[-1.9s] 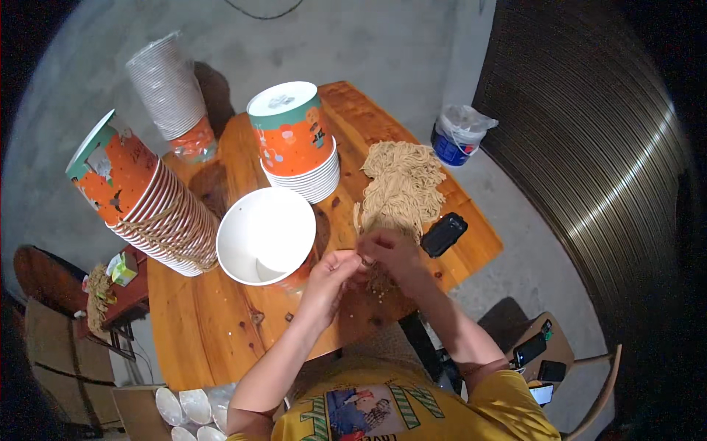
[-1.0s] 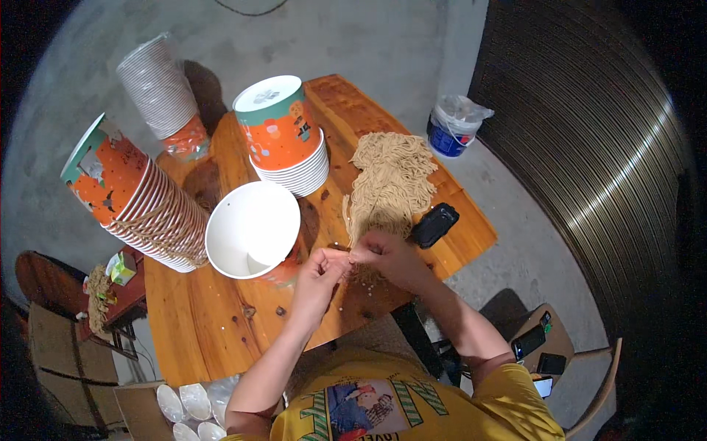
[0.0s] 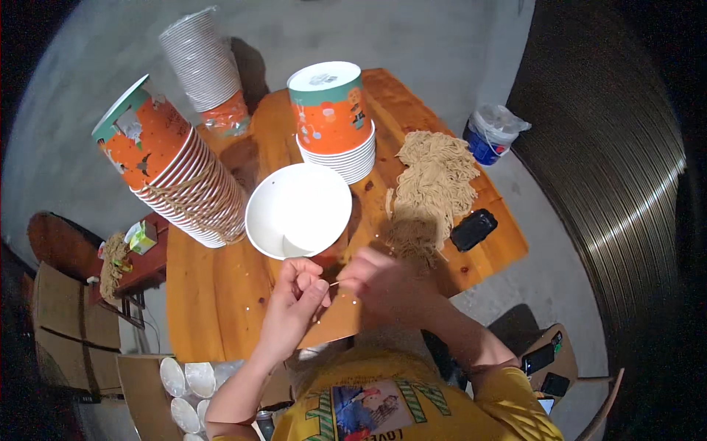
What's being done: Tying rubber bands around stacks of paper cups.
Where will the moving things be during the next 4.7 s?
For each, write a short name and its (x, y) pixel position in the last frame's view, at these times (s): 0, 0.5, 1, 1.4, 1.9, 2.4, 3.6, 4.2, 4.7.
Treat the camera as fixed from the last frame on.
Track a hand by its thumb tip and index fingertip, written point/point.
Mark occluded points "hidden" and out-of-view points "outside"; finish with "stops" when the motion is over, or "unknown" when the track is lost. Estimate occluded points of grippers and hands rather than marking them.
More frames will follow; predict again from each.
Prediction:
strand of tan twine: (336, 283) (331, 285) (328, 287) (341, 256) (338, 249) (335, 249) (343, 238) (353, 218) (344, 241)
left hand: (321, 279)/(316, 272) (318, 280)/(311, 270) (321, 284)/(314, 272) (310, 263)/(304, 246) (314, 259)/(314, 243) (323, 244)/(323, 244) (346, 234)/(349, 231) (345, 233)/(347, 236) (341, 233)/(345, 227)
right hand: (344, 293)/(342, 283) (327, 296)/(329, 279) (335, 289)/(339, 283) (341, 265)/(349, 263) (338, 259)/(346, 258) (335, 258)/(345, 255) (346, 206)/(342, 214) (356, 238)/(364, 232) (348, 253)/(348, 244)

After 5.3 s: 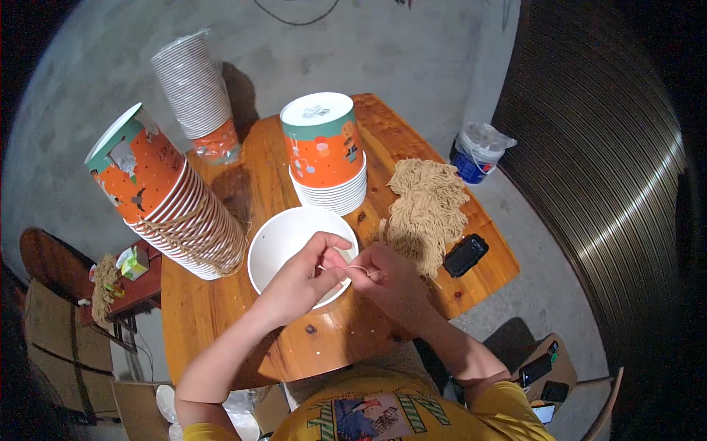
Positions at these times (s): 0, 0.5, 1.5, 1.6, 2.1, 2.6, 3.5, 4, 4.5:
strand of tan twine: (352, 267) (349, 268) (356, 273) (356, 270) (358, 269) (355, 271) (356, 277) (353, 278) (355, 283)
left hand: (342, 275)/(345, 252) (347, 277)/(341, 273) (340, 271)/(338, 264) (342, 271)/(340, 261) (346, 271)/(344, 249) (348, 271)/(345, 250) (351, 280)/(352, 253) (345, 277)/(343, 270) (346, 276)/(342, 271)
right hand: (354, 273)/(361, 268) (356, 270)/(363, 266) (356, 277)/(361, 275) (357, 274)/(363, 273) (366, 270)/(371, 266) (359, 273)/(363, 271) (361, 270)/(364, 273) (360, 284)/(359, 285) (360, 289)/(362, 283)

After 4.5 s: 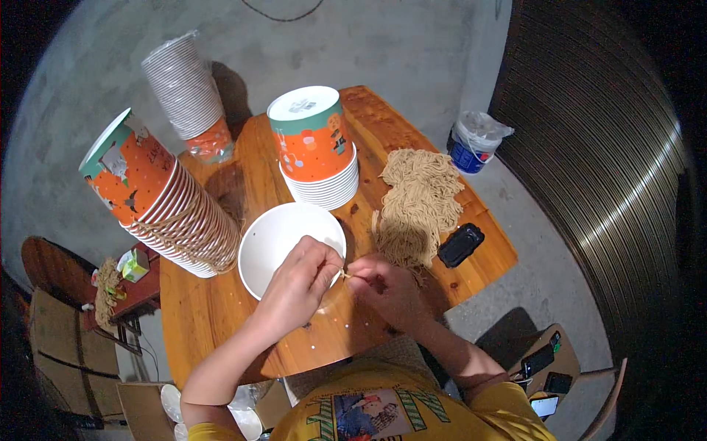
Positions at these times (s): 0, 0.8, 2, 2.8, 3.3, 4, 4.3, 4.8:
left hand: (334, 269)/(331, 264) (332, 272)/(333, 263) (335, 278)/(333, 272) (335, 276)/(331, 272) (336, 274)/(330, 270) (315, 267)/(314, 259) (337, 279)/(342, 261) unknown
right hand: (350, 281)/(352, 275) (348, 285)/(357, 278) (360, 282)/(367, 269) (353, 286)/(362, 275) (351, 282)/(357, 270) (347, 288)/(359, 278) (355, 275)/(359, 269) (368, 281)/(369, 271)

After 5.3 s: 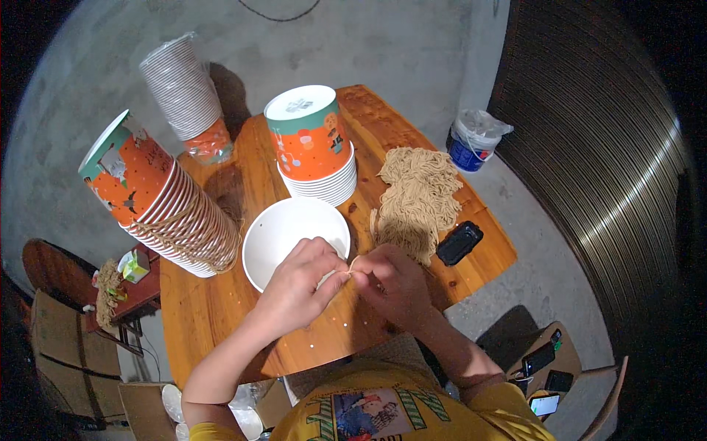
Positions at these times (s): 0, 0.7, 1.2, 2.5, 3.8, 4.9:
open orange paper bucket with white interior: (296, 247) (297, 245) (295, 230) (298, 225) (280, 251) (285, 245)
strand of tan twine: (352, 266) (359, 264) (321, 297) (306, 311) (339, 225) (346, 239)
left hand: (345, 277)/(341, 271) (329, 290)/(329, 271) (283, 296)/(276, 289) (292, 269)/(308, 274) (323, 310)/(313, 301) (316, 301)/(310, 293)
right hand: (358, 275)/(360, 263) (366, 277)/(371, 268) (342, 332)/(341, 326) (325, 358)/(328, 349) (366, 242)/(363, 258) (349, 293)/(355, 290)

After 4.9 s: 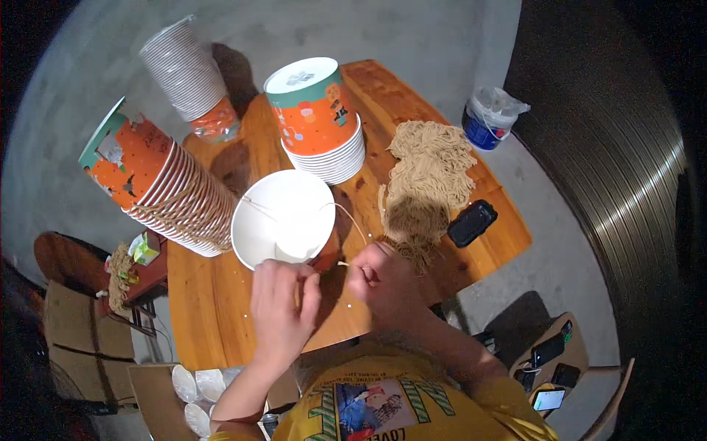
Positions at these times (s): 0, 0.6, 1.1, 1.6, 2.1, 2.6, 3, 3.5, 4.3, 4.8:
open orange paper bucket with white interior: (284, 223) (285, 220) (285, 220) (284, 219) (285, 218) (288, 219) (287, 220) (297, 217) stops
strand of tan twine: (349, 216) (349, 209) (338, 204) (323, 212) (308, 218) (314, 223) (313, 221) (312, 211) (329, 232) (340, 233)
left hand: (316, 281)/(309, 273) (307, 267)/(304, 258) (309, 246)/(311, 244) (308, 229)/(308, 226) (327, 237)/(331, 220) (331, 233)/(338, 230) (337, 234)/(346, 237) (341, 238)/(350, 241) (335, 235)/(341, 229) (330, 234)/(338, 220)
right hand: (352, 273)/(358, 270) (341, 254)/(345, 254) (334, 252)/(341, 252) (335, 237)/(340, 232) (327, 230)/(331, 231) (336, 229)/(332, 222) (334, 217)/(334, 214) (345, 207)/(345, 202) (341, 253)/(338, 246) (344, 239)/(346, 233)

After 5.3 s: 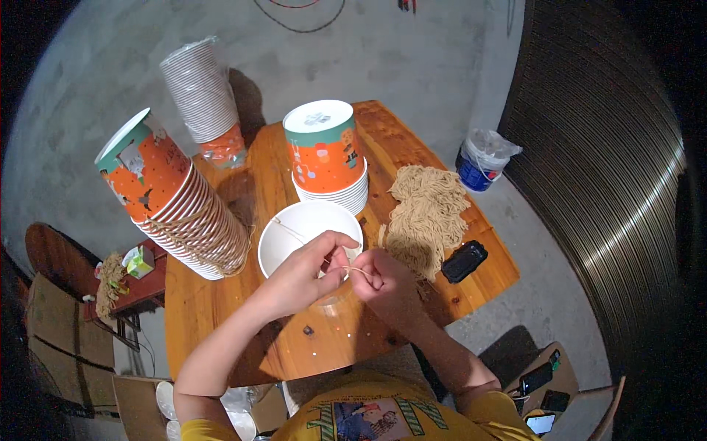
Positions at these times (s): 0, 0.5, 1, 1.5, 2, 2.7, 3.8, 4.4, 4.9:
left hand: (342, 273)/(352, 249) (342, 274)/(347, 260) (340, 271)/(335, 267) (342, 271)/(340, 265) (341, 269)/(338, 264) (345, 274)/(347, 247) (344, 271)/(340, 248) (345, 274)/(346, 251) (334, 275)/(344, 265)
right hand: (355, 273)/(359, 272) (354, 276)/(359, 276) (353, 281)/(357, 278) (355, 281)/(359, 280) (357, 278)/(359, 277) (362, 276)/(368, 273) (361, 263)/(359, 266) (360, 273)/(366, 273) (358, 292)/(361, 290)

